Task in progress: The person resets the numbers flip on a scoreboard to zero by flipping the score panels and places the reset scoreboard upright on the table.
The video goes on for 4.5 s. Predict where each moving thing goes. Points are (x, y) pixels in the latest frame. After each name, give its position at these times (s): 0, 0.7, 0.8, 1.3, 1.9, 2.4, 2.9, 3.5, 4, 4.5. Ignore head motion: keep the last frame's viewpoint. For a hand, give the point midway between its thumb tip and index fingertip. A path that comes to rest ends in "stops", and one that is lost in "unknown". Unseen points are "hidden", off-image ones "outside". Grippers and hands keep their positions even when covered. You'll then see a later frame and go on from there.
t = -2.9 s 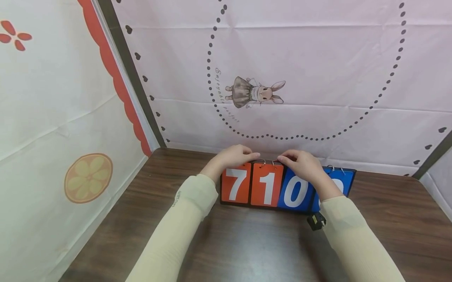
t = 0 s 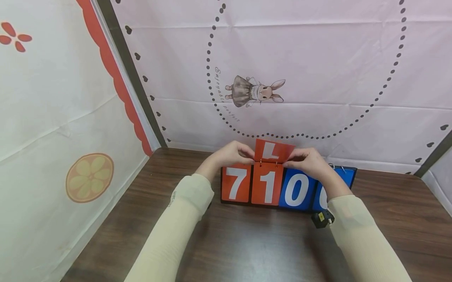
red number 0 flip card: (273, 152) (272, 172) (270, 191) stops
left hand: (245, 162) (247, 162) (246, 163) (246, 163) (250, 163) (250, 163) (246, 150) (220, 150) (220, 159) (221, 158)
right hand: (274, 162) (271, 163) (271, 164) (271, 162) (270, 164) (269, 165) (269, 167) (262, 154) (243, 157) (245, 158)

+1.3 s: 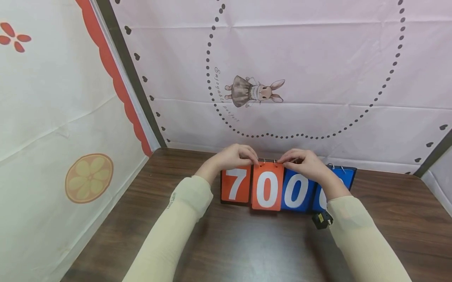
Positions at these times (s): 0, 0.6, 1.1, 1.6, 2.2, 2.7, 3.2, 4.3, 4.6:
left hand: (246, 163) (250, 163) (249, 163) (245, 150) (220, 150) (220, 159) (221, 158) (222, 149) (220, 144)
right hand: (271, 162) (270, 164) (269, 165) (269, 167) (261, 154) (242, 157) (245, 158) (248, 146) (250, 145)

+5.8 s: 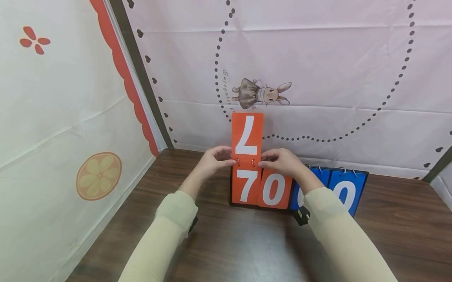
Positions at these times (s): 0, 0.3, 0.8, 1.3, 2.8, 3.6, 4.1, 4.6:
red number 6 flip card: (247, 139) (247, 144) (247, 155) (248, 163) (246, 180) (244, 186) (244, 190) (245, 186)
left hand: (226, 156) (226, 159) (226, 161) (225, 162) (228, 166) stops
right hand: (249, 162) (251, 161) (251, 164) (252, 166) (245, 166) (244, 166) (244, 170) (245, 176)

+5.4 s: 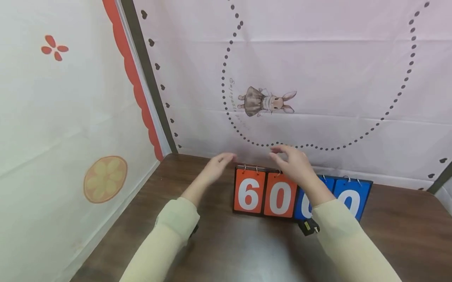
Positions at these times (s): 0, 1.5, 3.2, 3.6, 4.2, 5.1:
red number 5 flip card: hidden (251, 160) (250, 174) (248, 173) (249, 158) (248, 166)
left hand: (227, 157) (233, 158) (234, 171) (236, 171) (234, 169) (229, 172)

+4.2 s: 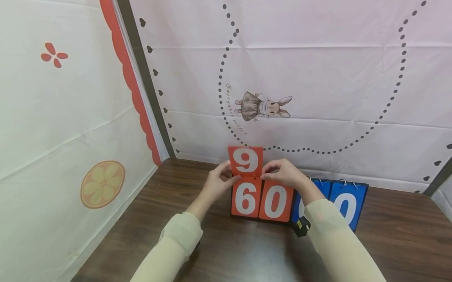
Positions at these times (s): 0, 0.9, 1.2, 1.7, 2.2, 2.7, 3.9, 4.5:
red number 5 flip card: (246, 161) (246, 170) (248, 173) (246, 180) (249, 157) (246, 180) (246, 195) (247, 196)

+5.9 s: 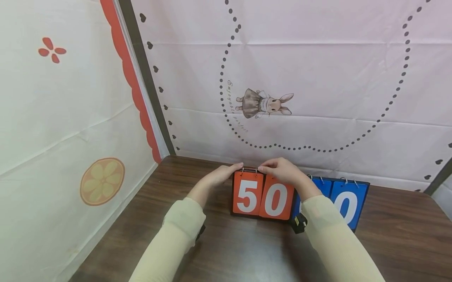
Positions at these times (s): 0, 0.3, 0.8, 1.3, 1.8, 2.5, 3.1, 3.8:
red flip card with 5 on its back: hidden (250, 168) (252, 152) (251, 146) (250, 148) (250, 149) (250, 173) (252, 154)
left hand: (233, 169) (234, 164) (230, 156) (232, 169) (233, 167) (233, 167) (232, 171) (231, 164)
right hand: (249, 169) (249, 166) (253, 160) (252, 169) stops

